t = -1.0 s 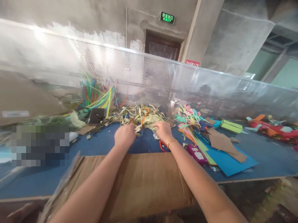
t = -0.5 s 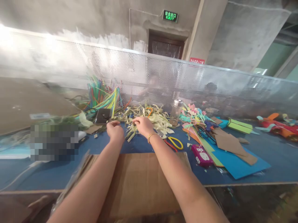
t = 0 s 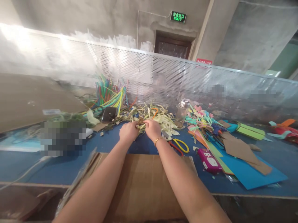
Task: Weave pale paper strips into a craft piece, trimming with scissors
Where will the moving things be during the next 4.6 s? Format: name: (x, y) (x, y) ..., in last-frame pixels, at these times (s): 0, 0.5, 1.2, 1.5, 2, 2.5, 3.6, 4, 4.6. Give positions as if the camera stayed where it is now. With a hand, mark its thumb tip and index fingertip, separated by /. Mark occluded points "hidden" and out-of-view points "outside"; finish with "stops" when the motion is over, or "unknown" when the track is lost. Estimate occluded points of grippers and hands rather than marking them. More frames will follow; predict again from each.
pale paper strip weaving: (141, 125) (141, 122) (144, 122) (141, 120) (128, 115) (140, 116) (139, 119) (143, 121) (145, 122)
left hand: (138, 129)/(138, 126) (138, 120)/(138, 117) (143, 121)/(142, 123) (140, 120)/(139, 120) (128, 116)/(126, 115) (140, 118)/(133, 113) (142, 121)/(140, 123) (146, 122)/(144, 127) (146, 126)/(145, 129)
right hand: (147, 123)/(143, 123) (145, 126)/(144, 125) (144, 123)/(145, 123) (148, 123)/(147, 119) (152, 121)/(150, 122) (145, 117)/(144, 116) (144, 124)/(144, 125) (144, 121)/(144, 124) (147, 120)/(146, 124)

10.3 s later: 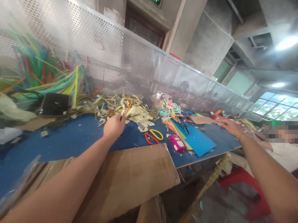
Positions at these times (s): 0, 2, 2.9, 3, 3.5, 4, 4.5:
pale paper strip weaving: (125, 111) (126, 115) (126, 114) (126, 114) (127, 114) (131, 113) (133, 116)

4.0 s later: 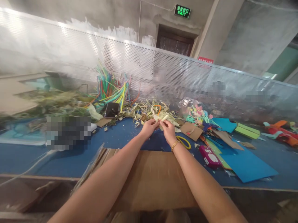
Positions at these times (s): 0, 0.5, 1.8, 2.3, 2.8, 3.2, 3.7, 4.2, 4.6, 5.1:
left hand: (162, 123)/(159, 126) (162, 125)/(159, 129) (158, 125)/(158, 122) (161, 122)/(159, 121) (159, 121)/(157, 121) (160, 122)/(157, 123) (158, 123)/(159, 119) (156, 118)/(156, 122) stops
right hand: (160, 122)/(159, 122) (163, 121)/(162, 125) (159, 118)/(160, 119) (159, 118)/(159, 119) (158, 117)/(156, 119) (160, 116)/(158, 119) (160, 116)/(161, 119) (157, 118)/(158, 119) stops

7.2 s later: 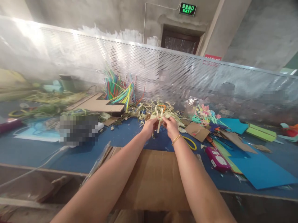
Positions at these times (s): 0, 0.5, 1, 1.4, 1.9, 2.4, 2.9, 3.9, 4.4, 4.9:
pale paper strip weaving: (160, 118) (158, 117) (155, 117) (155, 118) (156, 118) (152, 117) (153, 117) (158, 117) (157, 116) (149, 111)
left hand: (159, 119)/(160, 121) (160, 119)/(157, 117) (159, 117)/(156, 118) (158, 118)/(155, 118) (158, 117)/(156, 117) (157, 117)/(153, 117) (155, 117)/(152, 116) (161, 122)/(160, 121) (159, 119)/(156, 119) (150, 112)/(147, 113)
right hand: (162, 117)/(163, 119) (160, 119)/(161, 119) (158, 120)/(158, 120) (158, 122)/(157, 120) (159, 120)/(158, 121) (157, 121)/(154, 120) (159, 119)/(158, 120) (163, 120)/(162, 121) (163, 119)/(162, 115) (172, 117)/(170, 115)

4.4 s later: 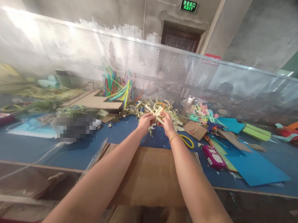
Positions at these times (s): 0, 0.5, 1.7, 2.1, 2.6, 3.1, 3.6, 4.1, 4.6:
pale paper strip weaving: (156, 114) (147, 108) (154, 114) (153, 114) (152, 113) (150, 113) (149, 112) (152, 112) (155, 113)
left hand: (157, 116)/(155, 117) (149, 110)/(146, 111) (157, 118)/(155, 114) (156, 117)/(153, 114) (155, 116)/(153, 115) (154, 114)/(150, 114) (153, 114)/(148, 113) (154, 114)/(152, 113) (156, 116)/(154, 115)
right hand: (161, 117)/(160, 113) (171, 115)/(169, 113) (157, 119)/(156, 117) (157, 119)/(156, 118) (156, 121)/(154, 118) (156, 124)/(152, 119) (155, 120)/(151, 118) (156, 117)/(154, 118) (155, 117)/(155, 119)

